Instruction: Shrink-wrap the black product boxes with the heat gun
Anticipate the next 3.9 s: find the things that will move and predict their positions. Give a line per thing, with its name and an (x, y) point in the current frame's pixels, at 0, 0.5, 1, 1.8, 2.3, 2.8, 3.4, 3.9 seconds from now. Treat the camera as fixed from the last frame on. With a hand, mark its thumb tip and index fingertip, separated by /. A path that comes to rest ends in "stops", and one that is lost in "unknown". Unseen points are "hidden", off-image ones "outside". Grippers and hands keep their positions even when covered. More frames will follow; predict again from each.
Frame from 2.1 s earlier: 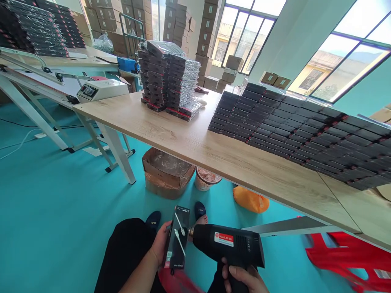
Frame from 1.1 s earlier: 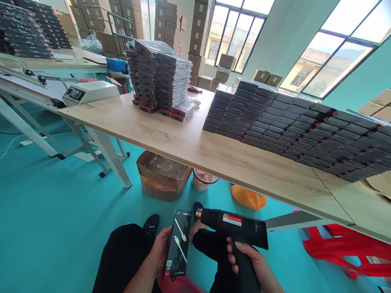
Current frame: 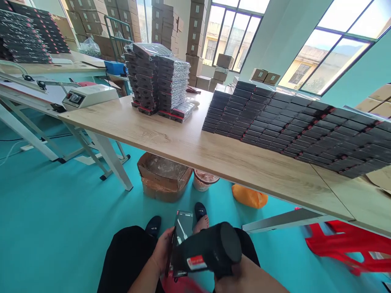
black heat gun: (206, 251) (226, 220) (216, 259) (224, 245) (212, 223) (215, 252) (222, 241) (215, 245)
black cable product box: (181, 236) (180, 240) (177, 236) (178, 234) (176, 245) (170, 235) (164, 226) (166, 228)
left hand: (178, 226)/(183, 227) (176, 225)/(179, 230) (172, 222)/(179, 220) (170, 222)/(177, 219) (176, 225)/(180, 226) unknown
right hand: (213, 281)/(211, 270) (224, 243)/(222, 240) (227, 292)/(225, 288) (218, 274)/(215, 265) (214, 255)/(211, 252) (227, 288)/(224, 278) (223, 272)/(218, 263) (214, 275)/(212, 271)

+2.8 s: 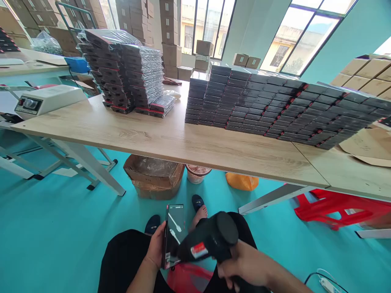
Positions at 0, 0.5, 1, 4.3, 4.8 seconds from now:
black heat gun: (208, 240) (213, 229) (207, 234) (199, 214) (200, 237)
black cable product box: (166, 233) (159, 225) (162, 227) (173, 240) (171, 240)
right hand: (221, 271)/(217, 263) (215, 257)/(211, 250) (208, 262)/(206, 259) (209, 246)/(205, 240) (214, 269)/(214, 270)

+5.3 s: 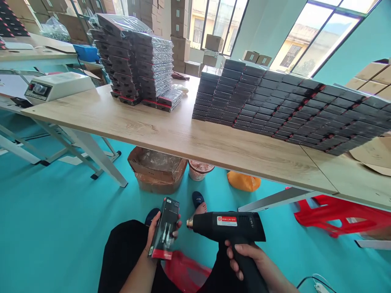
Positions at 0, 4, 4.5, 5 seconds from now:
black cable product box: (165, 229) (166, 223) (166, 224) (174, 230)
left hand: (165, 211)/(178, 212) (160, 220)/(163, 211) (161, 223)/(163, 213) (166, 225)/(166, 220)
right hand: (235, 243)/(226, 243) (231, 248)/(224, 247) (234, 261)/(227, 257) (227, 249)/(222, 247)

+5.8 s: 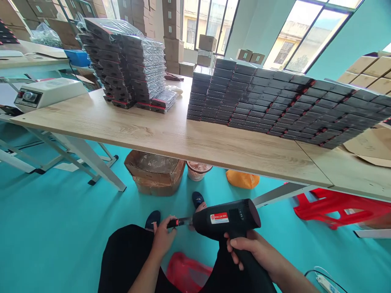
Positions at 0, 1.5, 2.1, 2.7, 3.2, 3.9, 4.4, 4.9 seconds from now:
black heat gun: (227, 221) (206, 225) (216, 219) (206, 226) (227, 230) (216, 216) (213, 209) (213, 206)
black cable product box: (178, 222) (169, 226) (174, 220) (170, 231) (166, 241) (172, 234) (173, 240) (173, 239)
right hand: (228, 242)/(224, 239) (209, 249)/(207, 243) (218, 239)/(216, 235) (210, 257)/(207, 251) (232, 249)/(228, 249) (216, 244)/(213, 240) (213, 223)/(210, 222) (212, 227)/(209, 224)

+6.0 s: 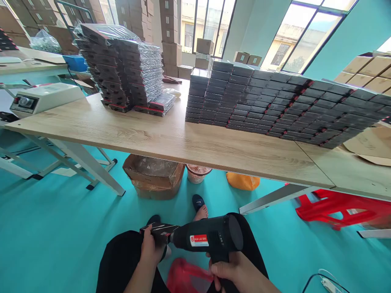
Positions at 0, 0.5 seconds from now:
black heat gun: (209, 238) (209, 222)
black cable product box: (160, 231) (174, 235)
left hand: (157, 224)/(156, 226) (175, 229)/(172, 221)
right hand: (209, 265)/(204, 261) (210, 250)/(207, 244)

